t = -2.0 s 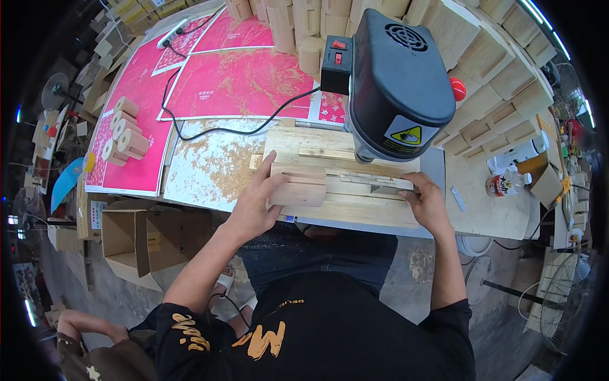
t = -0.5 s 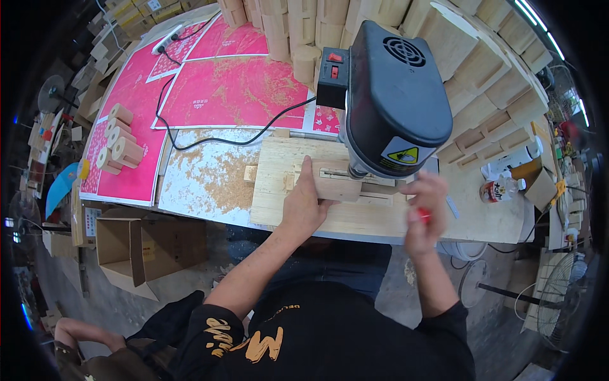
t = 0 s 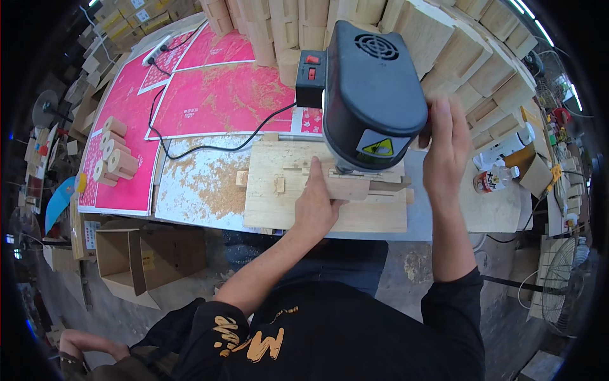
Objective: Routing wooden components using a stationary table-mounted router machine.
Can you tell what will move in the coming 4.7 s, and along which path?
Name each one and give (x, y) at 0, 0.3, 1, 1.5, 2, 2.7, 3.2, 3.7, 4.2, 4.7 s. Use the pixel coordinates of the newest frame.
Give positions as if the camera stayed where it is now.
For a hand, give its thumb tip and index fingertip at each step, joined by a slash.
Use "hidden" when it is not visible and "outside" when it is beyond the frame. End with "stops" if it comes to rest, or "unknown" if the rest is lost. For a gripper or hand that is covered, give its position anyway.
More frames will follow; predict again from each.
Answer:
slotted wooden jig: (371, 181) (376, 184) (352, 196) (352, 191) (355, 199) (346, 201) (356, 199) (358, 195) (361, 198) (358, 206)
feed lever with red knob: (431, 119) (400, 196) (439, 95) stops
grooved wooden cylinder: (344, 182) (350, 182) (290, 199) (119, 163) stops
grooved wooden cylinder: hidden hidden hidden hidden hidden (231, 48) (300, 195) (303, 188) (308, 193) (327, 204)
left hand: (341, 202)/(309, 161) (344, 199)/(317, 155) (289, 222)/(278, 178) (137, 169)/(119, 165) outside (226, 77)/(204, 47) (295, 213)/(298, 195) (295, 207)/(306, 175) (300, 214)/(322, 172) (321, 224)/(340, 179)
right hand: (439, 112)/(421, 110) (382, 195)/(383, 194) (385, 196)/(384, 180) (393, 198)/(400, 187) (395, 210)/(398, 195) (392, 209)/(392, 190) (389, 203)/(388, 187) (389, 202)/(388, 187) (391, 207)/(391, 192) (380, 211)/(379, 195)

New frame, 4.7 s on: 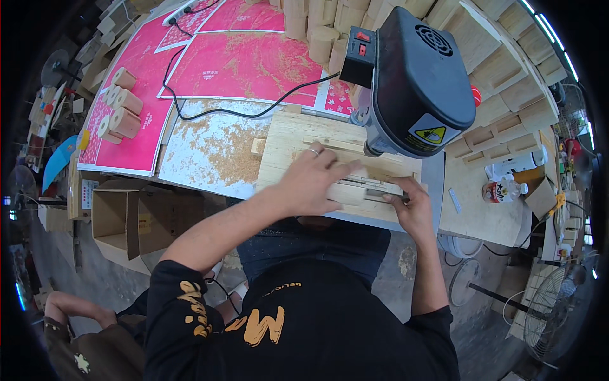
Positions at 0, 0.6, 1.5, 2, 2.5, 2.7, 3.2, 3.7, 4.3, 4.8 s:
slotted wooden jig: (369, 191) (367, 165) (372, 168) (386, 170) (385, 168) (383, 177) (352, 213) (371, 188) (371, 188) (368, 166)
feed lever with red knob: (475, 96) (475, 96) (417, 189) (446, 194) (468, 99) (473, 97) stops
grooved wooden cylinder: (341, 185) (349, 159) (344, 161) (362, 164) (362, 162) (354, 176) (234, 159) (317, 174) (351, 182) (348, 160)
left hand: (332, 204)/(358, 161) (335, 186)/(320, 153) (332, 182)/(316, 154) (348, 184)/(333, 156) (360, 185)/(342, 126) (342, 200)/(339, 150) (227, 180)/(212, 155) (294, 189)/(299, 179) (334, 203)/(319, 158) (340, 186)/(319, 146)
right hand: (390, 200)/(391, 184) (396, 178)/(406, 161) (401, 186)/(399, 180) (443, 186)/(438, 180) (475, 107)/(457, 89) (406, 176)/(411, 154) (402, 223)/(398, 210) (405, 201)/(408, 188) (399, 200)/(403, 187) (395, 179)/(400, 164)

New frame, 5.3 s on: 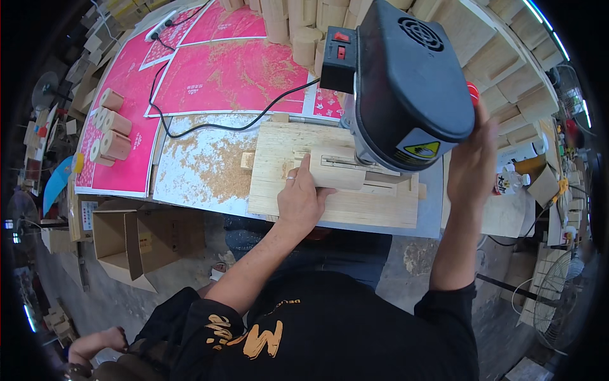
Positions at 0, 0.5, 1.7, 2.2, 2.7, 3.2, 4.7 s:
slotted wooden jig: (364, 171) (364, 172) (351, 203) (356, 188) (362, 171) (363, 172) (369, 182)
feed lever with red knob: (471, 94) (425, 200) (468, 93) (468, 93) (468, 93) (433, 207) (470, 95)
grooved wooden cylinder: (338, 168) (339, 168) (281, 206) (339, 193) (338, 169) (340, 169) (245, 166)
left hand: (330, 191)/(305, 153) (331, 189)/(304, 153) (270, 229)/(273, 182) (314, 211)/(318, 172) (333, 190)/(305, 144) (330, 191)/(301, 146) (257, 185)/(245, 143)
right hand: (486, 116)/(464, 87) (413, 200)/(404, 189) (396, 207)/(397, 191) (391, 193)/(393, 176) (392, 185)/(401, 159) (409, 207)/(411, 203) (412, 194)/(412, 178)

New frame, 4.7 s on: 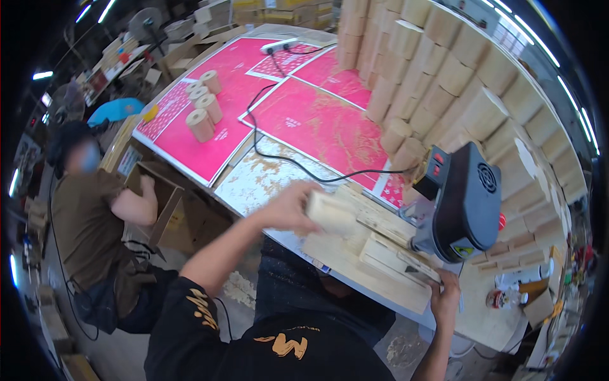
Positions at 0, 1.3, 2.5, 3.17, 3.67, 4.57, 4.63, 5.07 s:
slotted wooden jig: (400, 265) (385, 276) (394, 267) (400, 254) (402, 256) (412, 260) (411, 261) (389, 278)
feed lever with red knob: (501, 222) (501, 222) (501, 222) (501, 222) (436, 285) (490, 237) (494, 214) (497, 218)
grooved wooden cylinder: (331, 213) (232, 139) (232, 139) (232, 139) (232, 139) hidden hidden hidden
grooved wooden cylinder: hidden (349, 164) (384, 260) (382, 244) (383, 245) (393, 250) (392, 251) (326, 238)
left hand: (321, 231)/(323, 194) (348, 183)/(345, 152) (376, 276)/(391, 233) (373, 261)/(368, 218) (372, 262)/(366, 219) (384, 265)/(386, 220) (382, 266)/(384, 224) (310, 262)/(325, 226)
right hand: (429, 285)/(434, 273) (418, 298)/(421, 285) (418, 278)/(426, 265) (436, 264)/(443, 252) (430, 281)/(426, 280) (478, 235)/(478, 220) (488, 218)/(488, 202) (415, 291)/(422, 280)

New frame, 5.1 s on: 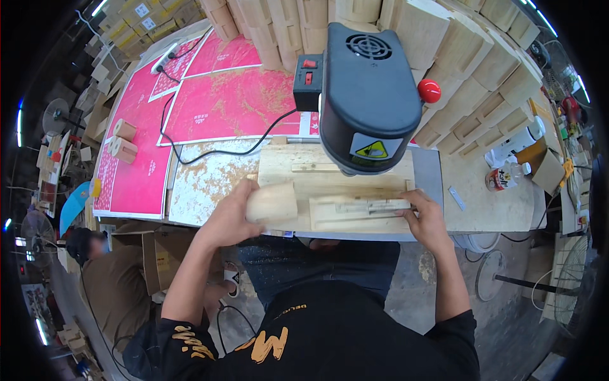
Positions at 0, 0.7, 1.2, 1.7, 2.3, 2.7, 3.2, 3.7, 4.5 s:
slotted wooden jig: (360, 211) (363, 189) (359, 184) (358, 186) (375, 181) (376, 183) (362, 197) (348, 203) (359, 183)
feed lever with red knob: (428, 91) (428, 91) (428, 91) (401, 196) (426, 103) (402, 197) (432, 92) stops
grooved wooden cylinder: (272, 205) (340, 188) (333, 181) (332, 181) (351, 182) (355, 183) (332, 204) (283, 207) (335, 182)
left hand: (269, 236)/(265, 194) (337, 216)/(310, 170) (333, 203)/(299, 162) (332, 202)/(297, 163) (345, 201)/(313, 160) (351, 204)/(320, 159) (322, 227)/(315, 187) (268, 220)/(273, 190) (337, 202)/(304, 163)
right hand: (395, 213)/(397, 197) (389, 192)/(392, 173) (430, 135)/(422, 108) (381, 201)/(386, 193) (430, 103)/(417, 106) (384, 199)/(385, 194) (389, 179)/(387, 159) (386, 204)/(386, 190) (389, 189)/(394, 167)

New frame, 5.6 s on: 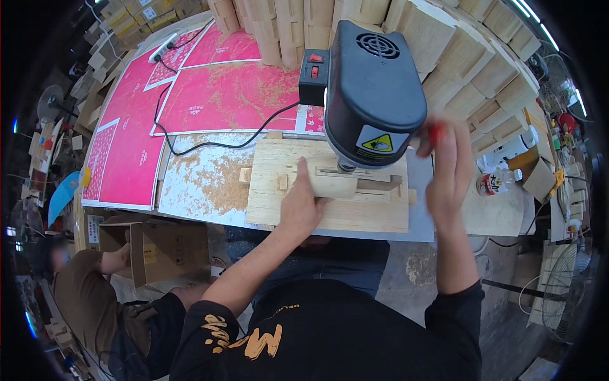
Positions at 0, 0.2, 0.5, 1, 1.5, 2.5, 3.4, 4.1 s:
slotted wooden jig: (360, 181) (369, 181) (370, 184) (364, 192) (346, 187) (335, 216) (361, 189) (353, 182)
feed lever with red knob: (435, 134) (427, 133) (396, 196) (434, 94) stops
grooved wooden cylinder: (333, 178) (344, 180) (347, 180) (330, 191) (130, 176) (132, 170) (132, 170) hidden
grooved wooden cylinder: hidden hidden hidden hidden hidden (209, 92) (335, 187) (327, 179)
left hand: (328, 199)/(298, 158) (338, 201)/(310, 160) (340, 199)/(318, 157) (324, 212)/(313, 168) (140, 174)/(123, 165) (212, 86)/(218, 83) (334, 212)/(307, 164) (322, 201)/(296, 165)
right hand: (426, 133)/(413, 126) (424, 133)/(414, 127) (379, 195)/(379, 194) (381, 192)/(383, 171) (386, 194)/(391, 182) (385, 226)/(383, 213) (386, 195)/(390, 179) (431, 126)/(423, 107)

